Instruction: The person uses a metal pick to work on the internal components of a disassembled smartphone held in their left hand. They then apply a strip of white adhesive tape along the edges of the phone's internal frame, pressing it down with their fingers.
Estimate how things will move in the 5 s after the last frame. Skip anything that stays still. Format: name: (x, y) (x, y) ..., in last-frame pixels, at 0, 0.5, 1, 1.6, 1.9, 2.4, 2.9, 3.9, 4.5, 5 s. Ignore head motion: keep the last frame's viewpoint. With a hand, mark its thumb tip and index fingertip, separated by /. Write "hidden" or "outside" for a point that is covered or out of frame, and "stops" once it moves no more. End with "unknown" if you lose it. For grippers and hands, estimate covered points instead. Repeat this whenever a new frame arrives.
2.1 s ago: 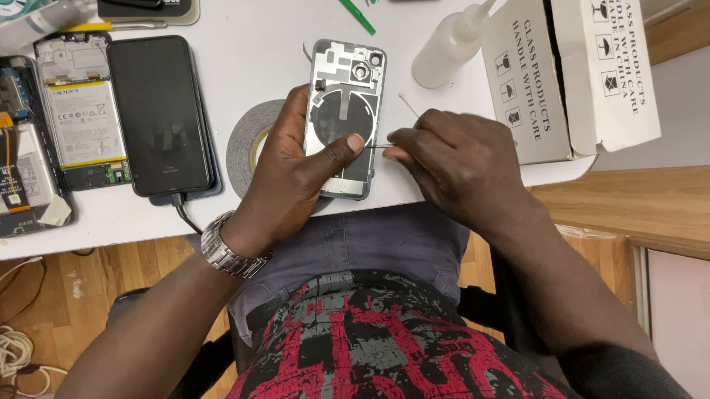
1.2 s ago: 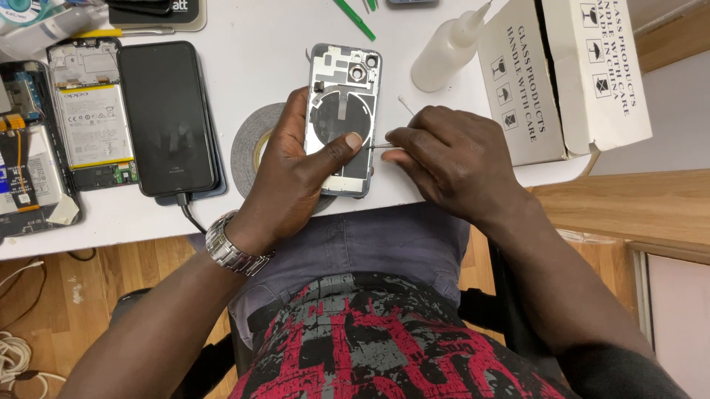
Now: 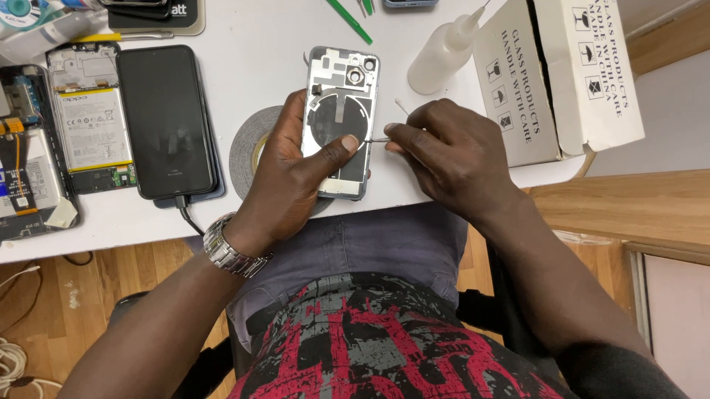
thin metal pick tool: (379, 140) (376, 149) (381, 162) (377, 169) (377, 149) (371, 155) (374, 155) (372, 151) (377, 149) (378, 153)
right hand: (386, 133)/(390, 127) (382, 147)/(389, 137) (383, 154)/(391, 151) (381, 170)/(380, 157) (379, 150)/(383, 136) (379, 150)/(380, 140) (380, 155)/(387, 145) (377, 149)/(383, 140) (377, 149)/(390, 145) (380, 149)/(390, 145)

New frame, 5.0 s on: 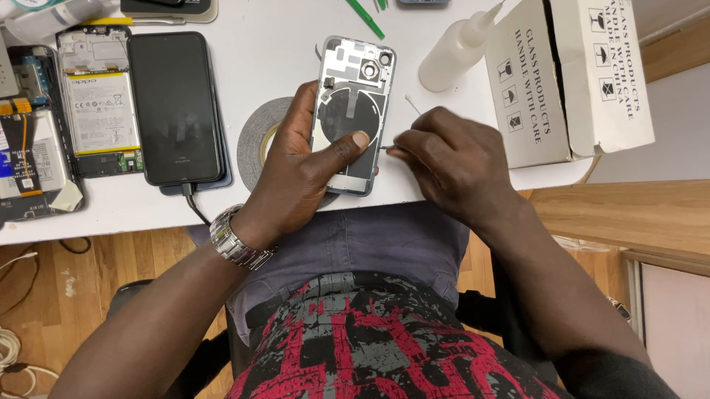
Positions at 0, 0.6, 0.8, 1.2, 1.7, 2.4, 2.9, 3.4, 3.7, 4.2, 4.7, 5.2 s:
thin metal pick tool: (388, 147) (386, 149) (386, 148) (389, 152) (388, 157) (390, 145) (394, 152) (389, 160) (392, 151) (387, 162) stops
right hand: (391, 143)/(400, 139) (391, 146)/(400, 143) (384, 150)/(395, 139) (396, 142)/(395, 136) (388, 156)/(398, 147) (395, 140)/(405, 137) (386, 155)/(397, 135) (387, 163)/(399, 151) (384, 154)/(413, 147) (387, 159)/(393, 143) (386, 161)/(394, 146) (391, 148)/(392, 143)

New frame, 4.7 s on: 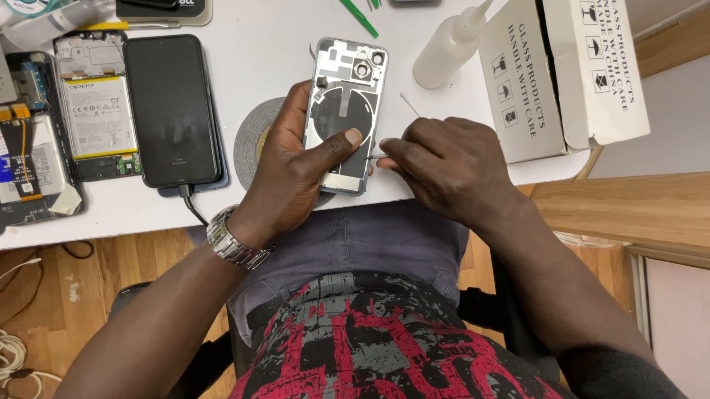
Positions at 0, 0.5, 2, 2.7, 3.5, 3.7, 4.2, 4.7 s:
phone back panel with charging coil: (344, 114) (343, 114) (343, 113) (343, 111) (341, 116) (236, 68) (203, 90) (224, 106)
thin metal pick tool: (379, 157) (377, 159) (380, 152) (435, 134) (410, 132) (373, 113) (401, 95) (401, 95)
roll of adhesive tape with yellow core: (283, 154) (283, 154) (283, 154) (283, 154) (283, 154) (283, 154) (278, 158) (316, 172)
left hand: (357, 134)/(346, 87) (356, 133)/(344, 85) (357, 133)/(346, 84) (357, 138)/(313, 76) (363, 144)/(339, 114) (275, 93)/(221, 27) (215, 70)/outside (224, 58)/(217, 38)
right hand: (379, 159)/(388, 145) (385, 146)/(385, 141) (384, 148)/(382, 133) (423, 129)/(428, 150) (392, 138)/(392, 142) (394, 127)/(374, 108) (320, 169)/(333, 140) (345, 151)/(356, 121)

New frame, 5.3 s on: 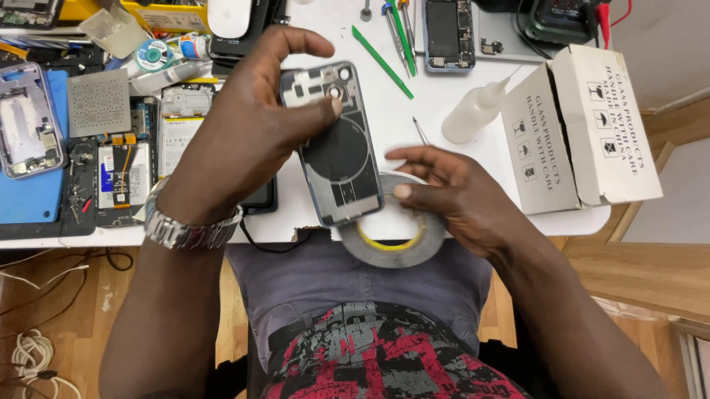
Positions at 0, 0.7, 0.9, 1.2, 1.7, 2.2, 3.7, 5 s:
phone back panel with charging coil: (334, 144) (322, 210) (339, 236) (359, 248) (369, 203) (402, 176) (347, 174) (346, 172)
roll of adhesive tape with yellow core: (390, 221) (426, 241) (440, 239) (447, 236) (462, 250) (432, 231) (433, 249) (422, 243)
left hand: (338, 103)/(331, 58) (334, 172)/(358, 175) (369, 203)/(388, 201) (406, 216)/(397, 222) (397, 172)/(396, 163) (406, 144)/(417, 139) (335, 98)/(339, 111) (328, 95)/(337, 105)
right hand: (397, 195)/(386, 157) (436, 197)/(426, 197) (431, 219)/(430, 222) (432, 216)/(426, 217) (445, 207)/(443, 220) (459, 185)/(447, 198) (429, 204)/(426, 220) (415, 205)/(419, 218)

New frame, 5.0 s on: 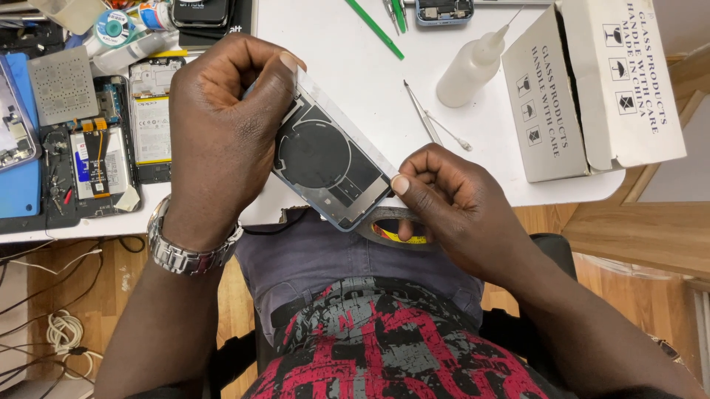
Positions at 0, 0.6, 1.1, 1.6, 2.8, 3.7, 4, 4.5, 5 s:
phone back panel with charging coil: (316, 152) (317, 153) (315, 151) (326, 145) (334, 212) (335, 228) (334, 221) (350, 237) (356, 240)
roll of adhesive tape with yellow core: (402, 226) (404, 226) (403, 225) (403, 224) (431, 225) (432, 233) (423, 235) (418, 234) (426, 231)
left hand: (286, 63)/(299, 75) (287, 62)/(294, 75) (282, 55)/(293, 65) (290, 54)/(299, 68) (312, 190)/(347, 159) (366, 216)/(368, 225) (368, 198)/(356, 210) (379, 205)/(373, 219) (387, 205)/(391, 212)
right hand: (396, 183)/(402, 197) (397, 185)/(400, 198) (396, 183)/(401, 196) (406, 168)/(402, 182) (406, 216)/(405, 218) (397, 230)/(390, 227) (399, 206)/(392, 215) (395, 214)/(385, 221) (408, 210)/(411, 221)

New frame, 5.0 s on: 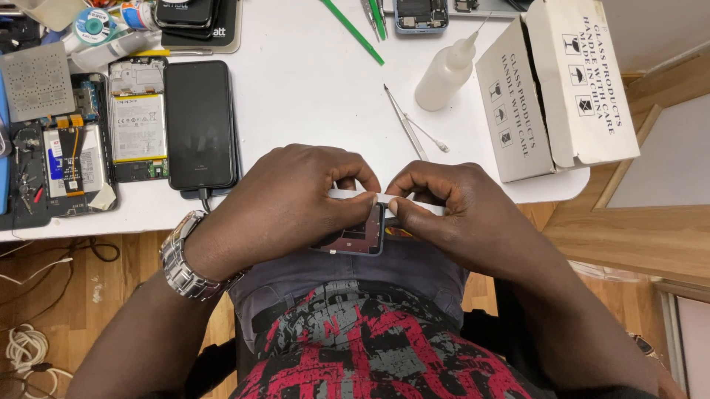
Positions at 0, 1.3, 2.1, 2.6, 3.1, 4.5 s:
phone back panel with charging coil: (338, 234) (324, 248) (343, 184) (351, 188) (333, 158) (361, 171)
roll of adhesive tape with yellow core: (406, 225) (413, 214) (401, 238) (387, 242) (405, 238) (381, 225)
left hand: (368, 198)/(372, 207) (366, 201)/(368, 220) (344, 130)/(362, 107) (391, 193)/(394, 202) (349, 117)/(341, 117) (365, 114)/(367, 139)
right hand: (389, 205)/(392, 216) (411, 177)/(415, 180) (405, 190)/(404, 109) (388, 200)/(389, 117) (403, 178)/(404, 197) (401, 158)/(387, 171)

